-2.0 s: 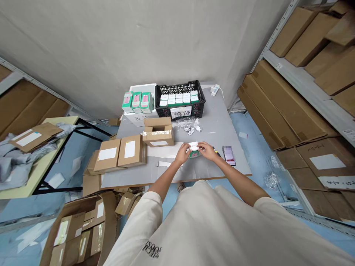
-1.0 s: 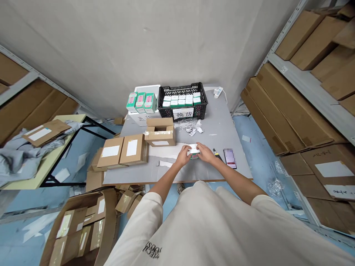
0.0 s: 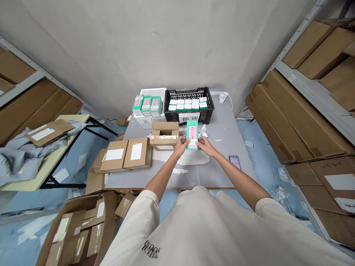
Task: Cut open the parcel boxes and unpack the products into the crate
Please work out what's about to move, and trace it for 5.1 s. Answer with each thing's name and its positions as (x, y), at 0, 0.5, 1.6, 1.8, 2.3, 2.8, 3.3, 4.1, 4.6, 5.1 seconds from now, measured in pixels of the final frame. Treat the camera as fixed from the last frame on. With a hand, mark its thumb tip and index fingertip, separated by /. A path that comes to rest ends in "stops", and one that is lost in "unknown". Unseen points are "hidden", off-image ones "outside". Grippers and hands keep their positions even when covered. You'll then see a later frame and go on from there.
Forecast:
green and pink product box: (192, 135) (181, 115) (171, 102) stops
open cardboard box with flaps: (165, 137) (165, 137) (165, 137) (165, 137) (167, 136) (168, 138) (171, 141) (126, 151) (79, 165) (118, 142)
left hand: (190, 138)/(185, 140) (175, 121)/(175, 119) (165, 104)/(166, 103) (165, 107)/(165, 103) (157, 127)/(157, 122) (155, 146)/(154, 143) (160, 157)/(159, 153) (109, 178)/(105, 174) (55, 190)/(50, 187) (61, 188)/(61, 181)
right hand: (196, 142)/(198, 141) (181, 120)/(184, 121) (170, 102)/(170, 104) (170, 104)/(170, 106) (175, 124)/(177, 122) (177, 143)/(179, 141) (186, 150)/(187, 149) (140, 159)/(139, 159) (84, 166)/(83, 167) (80, 168)/(76, 165)

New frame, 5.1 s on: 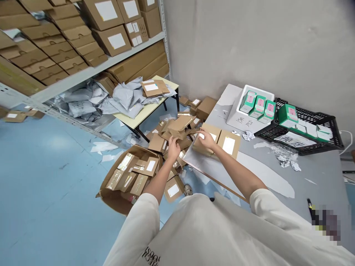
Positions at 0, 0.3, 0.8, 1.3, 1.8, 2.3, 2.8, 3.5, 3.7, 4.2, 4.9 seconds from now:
taped cardboard parcel with white labels: (228, 146) (228, 146) (231, 146) (237, 148) (257, 157) (294, 180) (304, 186) (300, 180) (299, 180) (298, 183) (302, 181)
left hand: (178, 145)/(179, 139) (185, 144)/(187, 138) (212, 149)/(216, 144) (230, 157)/(229, 150) (244, 163)/(243, 157) (275, 182)/(279, 179) (287, 195)/(288, 187) (285, 188)/(283, 184) (285, 188)/(281, 185) (278, 180)/(277, 173) (285, 168)/(275, 157)
right hand: (199, 138)/(196, 133) (206, 140)/(202, 137) (230, 150)/(226, 147) (245, 160)/(241, 156) (265, 166)/(264, 162) (301, 195)/(299, 191) (307, 192)/(302, 186) (303, 180)/(299, 171) (301, 178)/(299, 169) (309, 192)/(309, 184) (322, 183)/(322, 179)

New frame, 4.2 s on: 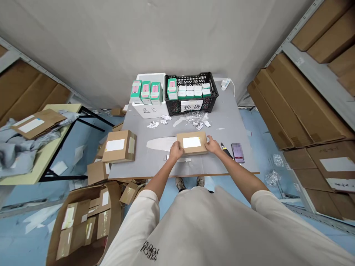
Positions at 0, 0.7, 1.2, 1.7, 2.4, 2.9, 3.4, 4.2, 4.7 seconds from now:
taped cardboard parcel with white labels: (192, 143) (191, 141) (192, 145) (193, 145) (194, 141) (193, 141) (195, 141) (194, 144) (180, 142)
left hand: (181, 149)/(180, 143) (181, 137)/(174, 131) (180, 144)/(176, 142) (182, 147)/(177, 135) (182, 147)/(177, 141) (183, 149)/(178, 137) (182, 141)/(177, 138) (182, 146)/(178, 139) (178, 144)/(176, 136)
right hand: (206, 144)/(207, 137) (205, 133)/(209, 129) (205, 144)/(209, 141) (205, 146)/(207, 136) (206, 147)/(209, 147) (205, 147)/(209, 135) (209, 141)/(211, 140) (210, 143)/(208, 141) (189, 144)/(195, 139)

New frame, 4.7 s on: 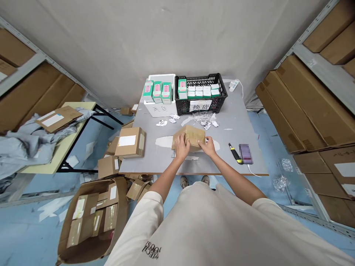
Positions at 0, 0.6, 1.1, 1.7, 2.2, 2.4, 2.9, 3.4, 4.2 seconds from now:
taped cardboard parcel with white labels: (190, 138) (205, 138) (201, 138) (188, 138) (192, 140) (197, 140) stops
yellow and black utility knife: (235, 154) (235, 154) (235, 154) (235, 154) (235, 154) (235, 154) (235, 154) (234, 150) (226, 138)
left hand: (188, 140)/(186, 133) (197, 142)/(197, 134) (194, 142)/(191, 134) (184, 142)/(184, 135) (182, 146)/(181, 140) (187, 147)/(186, 141) (195, 150)/(196, 141) (197, 152)/(196, 142) (195, 154)/(196, 143)
right hand: (198, 142)/(204, 137) (213, 140)/(216, 133) (211, 140)/(212, 134) (196, 142)/(196, 139) (203, 146)/(203, 140) (209, 148)/(208, 142) (224, 148)/(222, 146) (234, 154)/(235, 151) (224, 134)/(224, 134)

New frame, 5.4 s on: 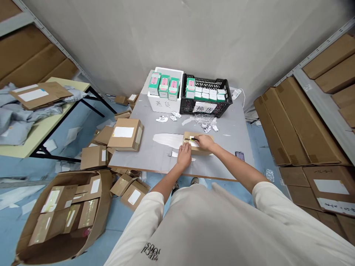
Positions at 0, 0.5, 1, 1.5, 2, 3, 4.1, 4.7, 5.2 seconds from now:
yellow and black utility knife: (194, 139) (195, 139) (195, 138) (201, 139) (214, 142) (230, 146) (221, 143) (229, 155) (233, 155)
left hand: (190, 156)/(191, 144) (189, 156)/(192, 144) (190, 156)/(191, 144) (189, 157)/(192, 144) (189, 157)/(193, 144) (200, 152)/(201, 143) (203, 153)/(205, 144) (204, 152)/(205, 143) (206, 151)/(206, 140)
right hand: (196, 140)/(194, 139) (195, 141)/(194, 140) (197, 142)/(196, 141) (204, 142)/(201, 142) (217, 144)/(214, 144) (232, 148)/(229, 147) (223, 146)/(222, 146) (225, 153)/(223, 155) (228, 152)/(228, 154)

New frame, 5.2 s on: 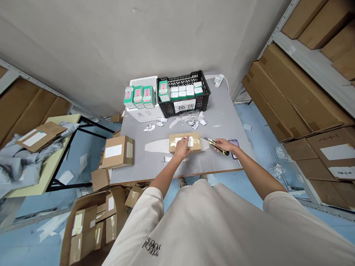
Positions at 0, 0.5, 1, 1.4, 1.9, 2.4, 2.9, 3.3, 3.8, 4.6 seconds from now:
yellow and black utility knife: (218, 147) (212, 143) (208, 144) (208, 142) (216, 135) (196, 133) (194, 137) (200, 141) (205, 137) (204, 145)
left hand: (191, 149)/(189, 138) (189, 141)/(191, 134) (189, 141)/(190, 133) (189, 140)/(191, 133) (190, 140)/(190, 134) (186, 151)/(185, 142) (179, 151)/(180, 141) (184, 144)/(186, 136) (199, 147)/(194, 135) (191, 151)/(194, 140)
right hand: (212, 145)/(214, 147) (210, 144)/(207, 142) (207, 145)/(205, 141) (207, 144)/(206, 140) (217, 138)/(216, 133) (196, 135)/(195, 133) (194, 140)/(194, 138) (197, 143)/(198, 142) (204, 137)/(205, 137) (202, 141)/(202, 144)

